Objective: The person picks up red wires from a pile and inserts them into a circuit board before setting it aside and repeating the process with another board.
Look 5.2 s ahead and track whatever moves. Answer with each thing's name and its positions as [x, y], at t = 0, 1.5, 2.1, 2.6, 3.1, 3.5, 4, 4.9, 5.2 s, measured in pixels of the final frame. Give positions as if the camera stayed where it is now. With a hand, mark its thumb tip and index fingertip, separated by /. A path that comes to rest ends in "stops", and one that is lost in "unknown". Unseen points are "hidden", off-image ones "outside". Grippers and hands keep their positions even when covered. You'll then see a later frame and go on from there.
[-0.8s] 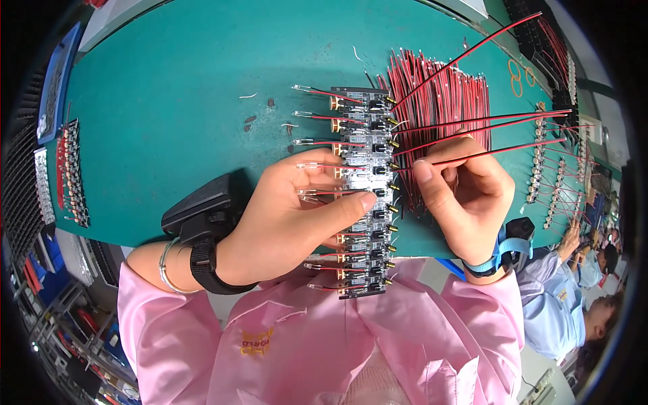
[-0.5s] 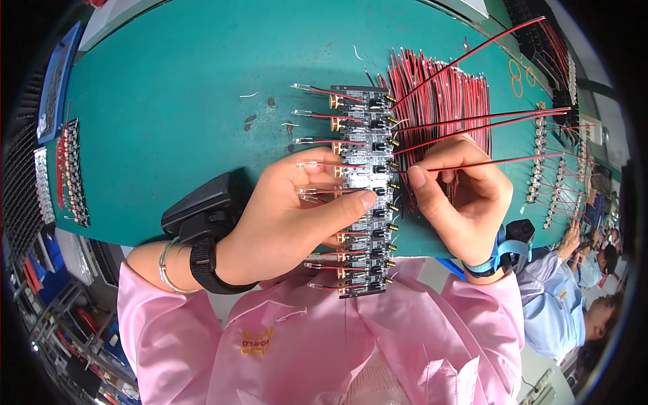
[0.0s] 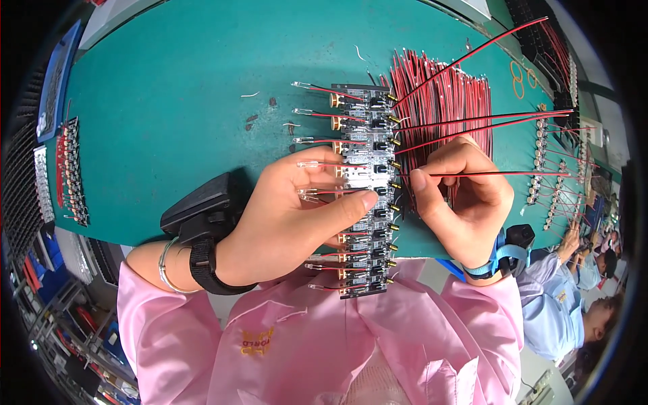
black circuit board strip: [366, 189] [363, 187] [363, 191] [363, 189] [363, 189] [358, 184] [355, 179] stops
red and black wire: [488, 173] [487, 195] [487, 192] [487, 190] [484, 195] [474, 157] [474, 135] [475, 128] [476, 130]
left hand: [369, 196]/[368, 165] [371, 198]/[367, 166] [370, 201]/[369, 170] [370, 202]/[370, 172] [368, 200]/[369, 171] [365, 187]/[363, 166] [361, 182]/[356, 166] [359, 177]/[355, 158] [361, 179]/[357, 158]
right hand: [413, 180]/[424, 180] [406, 179]/[423, 184] [408, 180]/[421, 184] [410, 180]/[422, 187] [407, 183]/[419, 189] [404, 195]/[420, 179] [413, 195]/[424, 186] [412, 169]/[417, 160] [406, 168]/[411, 164]

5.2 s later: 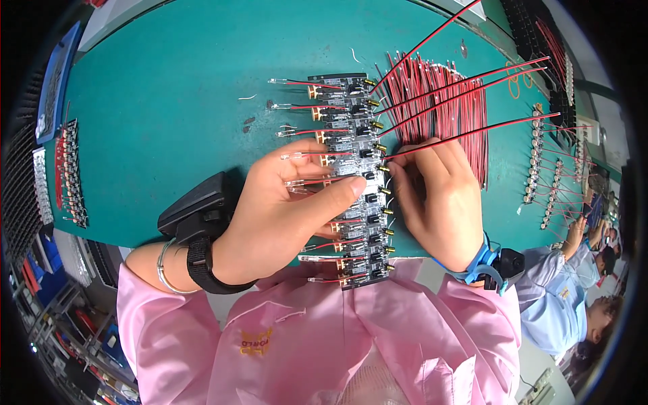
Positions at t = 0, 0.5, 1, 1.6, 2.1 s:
red and black wire: hidden hidden hidden [489, 112] [503, 119]
right hand: [404, 168]/[410, 164] [421, 166]/[428, 161] [429, 161]/[439, 166] [470, 129]/[473, 120] [476, 141]/[471, 129]

